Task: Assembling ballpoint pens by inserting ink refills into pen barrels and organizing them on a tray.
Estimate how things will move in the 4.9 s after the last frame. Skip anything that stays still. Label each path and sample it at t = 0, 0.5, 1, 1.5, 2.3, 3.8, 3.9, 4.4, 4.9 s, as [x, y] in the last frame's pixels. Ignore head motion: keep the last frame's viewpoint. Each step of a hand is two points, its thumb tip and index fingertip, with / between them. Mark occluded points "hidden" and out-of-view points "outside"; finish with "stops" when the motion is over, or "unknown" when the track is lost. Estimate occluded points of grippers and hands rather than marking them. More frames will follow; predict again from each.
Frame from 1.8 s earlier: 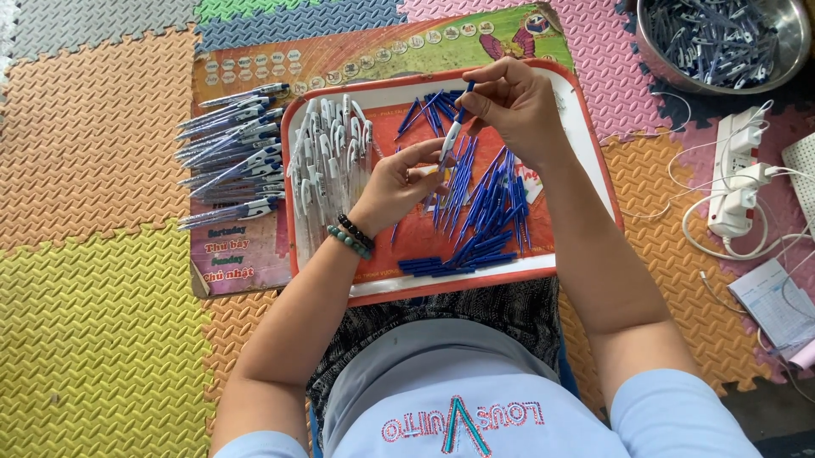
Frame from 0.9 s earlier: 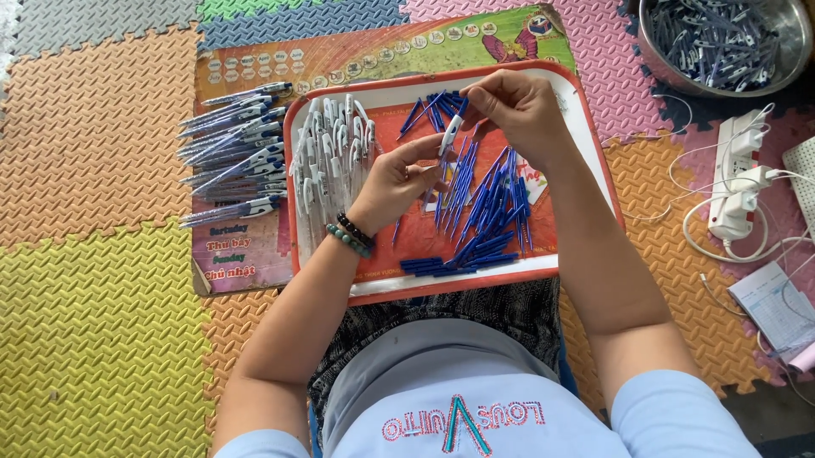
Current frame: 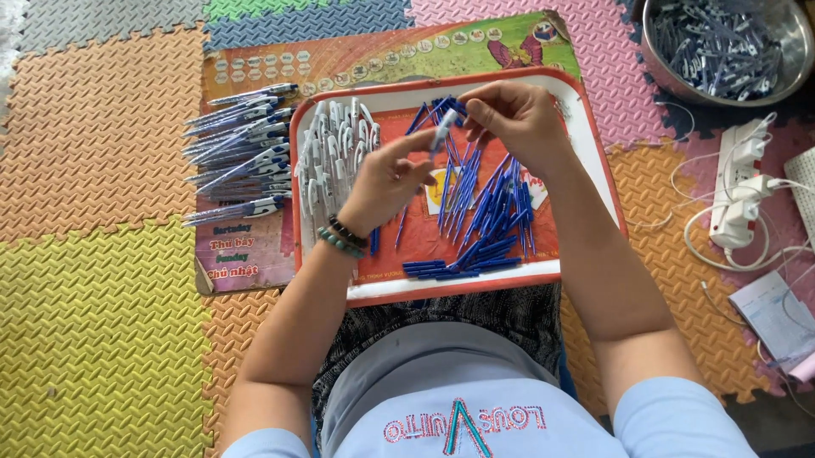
clear pen barrel with white clip: [436, 144] [235, 147] hidden hidden hidden hidden hidden hidden hidden
clear pen barrel with white clip: hidden hidden hidden hidden [427, 142] [437, 156] [438, 156] [445, 173] [448, 176]
left hand: [426, 164]/[435, 133] [221, 154]/[239, 133] [333, 140]/[341, 130] [377, 164]/[363, 166] [433, 162]/[434, 145] [439, 170]/[441, 141] [439, 171]/[442, 142] [445, 187]/[452, 164] [445, 190]/[453, 165]
right hand: [468, 105]/[460, 103] [470, 104]/[463, 100] [474, 136]/[473, 132] [538, 124]/[540, 117] [523, 141]/[521, 128] [454, 140]/[479, 147] [458, 143]/[473, 147] [534, 52]/[534, 59] [521, 60]/[522, 64]

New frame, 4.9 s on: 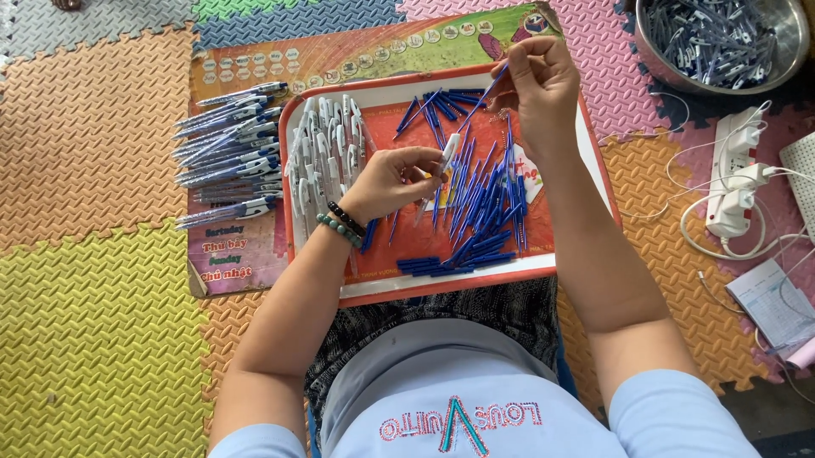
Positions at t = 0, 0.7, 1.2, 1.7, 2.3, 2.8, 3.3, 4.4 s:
clear pen barrel with white clip: [441, 170] [425, 149] [410, 138] [409, 136] [416, 141] [426, 153] stops
thin blue ink refill: [481, 100] [424, 158] hidden hidden hidden hidden hidden hidden
left hand: [438, 185]/[445, 159] [429, 162]/[433, 134] [407, 143]/[398, 85] [406, 142]/[399, 87] [420, 148]/[410, 96] [429, 163]/[436, 127] stops
right hand: [511, 50]/[512, 55] [458, 96]/[446, 95] [509, 108]/[519, 113] [459, 109]/[463, 99] [463, 105]/[458, 94] [450, 98]/[452, 73] [453, 99]/[453, 73] [456, 97]/[461, 91]

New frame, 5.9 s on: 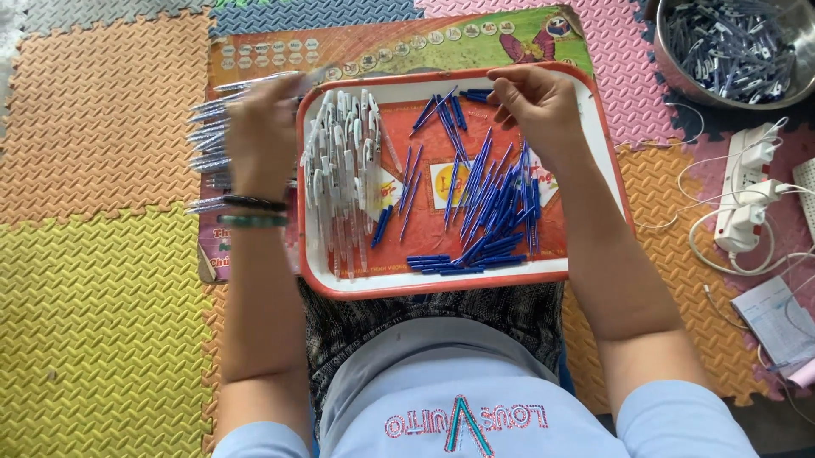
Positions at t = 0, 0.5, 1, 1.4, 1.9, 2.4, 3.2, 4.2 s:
clear pen barrel with white clip: [293, 92] [239, 128] hidden hidden hidden hidden hidden hidden
clear pen barrel with white clip: hidden hidden hidden hidden [423, 108] [452, 140] [434, 128] [452, 156]
left hand: [282, 107]/[304, 82] [238, 147]/[255, 119] [362, 159]/[359, 156] [384, 135]/[385, 137] [422, 128]/[424, 124] [453, 164]/[451, 151] [437, 151]/[435, 134] [449, 175]/[454, 150]
right hand: [497, 83]/[489, 77] [551, 69]/[551, 69] [546, 145]/[566, 139] [532, 115]/[532, 100] [515, 86]/[514, 72] [484, 91]/[486, 83] [461, 118]/[458, 112] [505, 74]/[511, 64]

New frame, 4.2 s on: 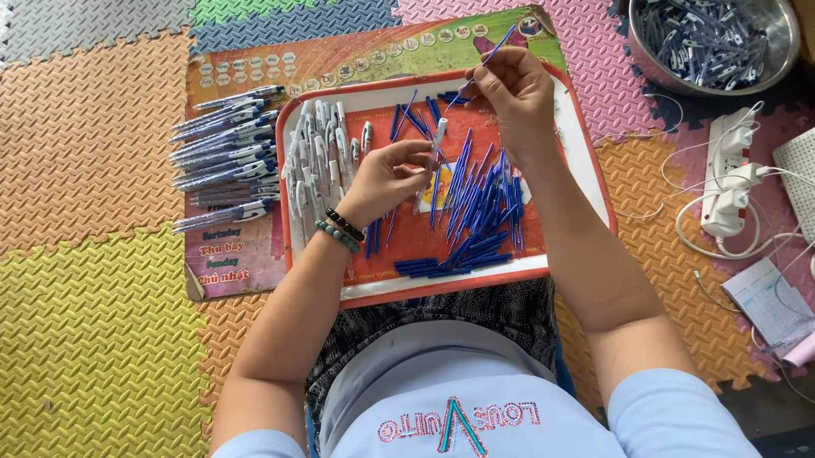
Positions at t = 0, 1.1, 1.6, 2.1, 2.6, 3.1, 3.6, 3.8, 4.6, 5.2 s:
clear pen barrel with white clip: [433, 155] [431, 150] [411, 133] [405, 137] [423, 149] [429, 155] [429, 153] stops
blue pen plunger: hidden hidden [438, 115] [449, 120] [456, 87] [449, 96] [447, 99] [445, 103] [443, 108] hidden
thin blue ink refill: [483, 65] [442, 118] [413, 146] hidden hidden hidden hidden hidden hidden hidden
left hand: [432, 174]/[435, 149] [428, 168]/[437, 143] [415, 147]/[413, 117] [412, 145]/[407, 118] [425, 163]/[437, 141] [430, 167]/[441, 145] [430, 167]/[443, 145] [429, 167]/[442, 142] stops
right hand: [477, 71]/[483, 61] [447, 101]/[446, 81] [442, 115]/[438, 107] [456, 129]/[446, 106] [454, 90]/[458, 61] [448, 94]/[450, 78] [447, 98]/[443, 81] [447, 94]/[446, 92] [444, 104]/[437, 109] [442, 108]/[440, 114]

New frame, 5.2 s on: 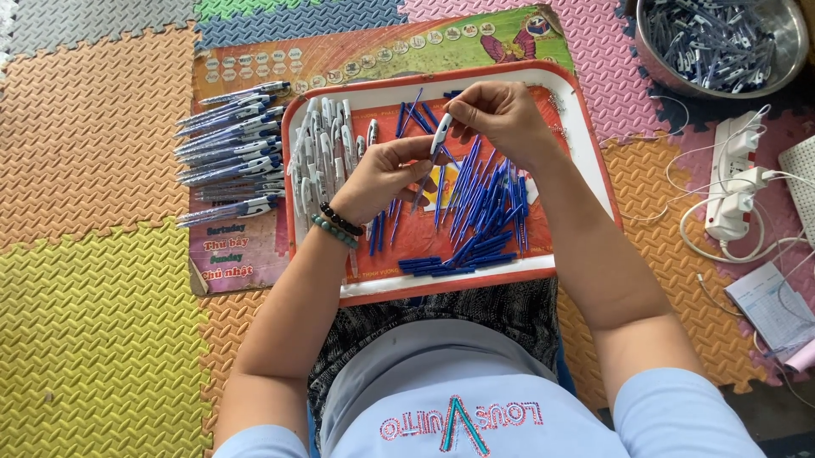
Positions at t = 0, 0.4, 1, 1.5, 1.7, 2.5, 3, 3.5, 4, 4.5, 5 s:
clear pen barrel with white clip: [433, 149] [432, 148] [230, 141] [223, 146] stops
clear pen barrel with white clip: hidden hidden [376, 185] [376, 185] [376, 185] [401, 149] [427, 147] [431, 152] [413, 132] [406, 130] [405, 130]
thin blue ink refill: hidden hidden hidden hidden hidden hidden [476, 67] [469, 72] [413, 144] stops
left hand: [431, 166]/[444, 141] [430, 166]/[445, 141] [213, 149]/[229, 134] [262, 131]/[269, 120] [351, 150]/[355, 151] [411, 152]/[402, 147] [430, 151]/[432, 138] [432, 156]/[436, 142] [413, 134]/[419, 112] [403, 127]/[408, 106] [402, 126]/[408, 105]
right hand: [450, 108]/[447, 114] [452, 107]/[444, 108] [461, 109]/[461, 100] [444, 125]/[439, 122] [440, 129]/[438, 125] [455, 136]/[454, 130] [459, 100]/[457, 93] [453, 101]/[451, 97] [438, 112]/[436, 105] [449, 126]/[438, 101] [464, 128]/[446, 105]

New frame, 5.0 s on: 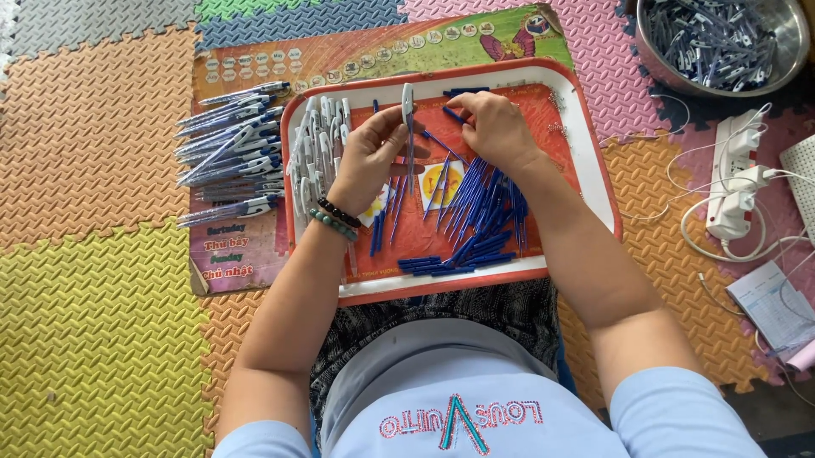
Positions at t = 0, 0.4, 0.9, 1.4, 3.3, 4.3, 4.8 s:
clear pen barrel with white clip: [409, 130] [404, 162] [392, 149] [386, 154] [426, 169] [422, 162] [421, 162]
thin blue ink refill: [410, 145] [401, 163] [389, 149] hidden hidden hidden hidden
left hand: [406, 126]/[411, 105] [419, 148]/[430, 143] [403, 140]/[418, 148] [398, 135]/[409, 130] [437, 172]/[437, 154] [426, 164]/[427, 150] [428, 162]/[428, 143]
right hand: [466, 128]/[449, 105] [498, 86]/[492, 67] [513, 114]/[502, 108] [497, 118]/[501, 114] outside [499, 120]/[499, 117] [456, 122]/[451, 86]

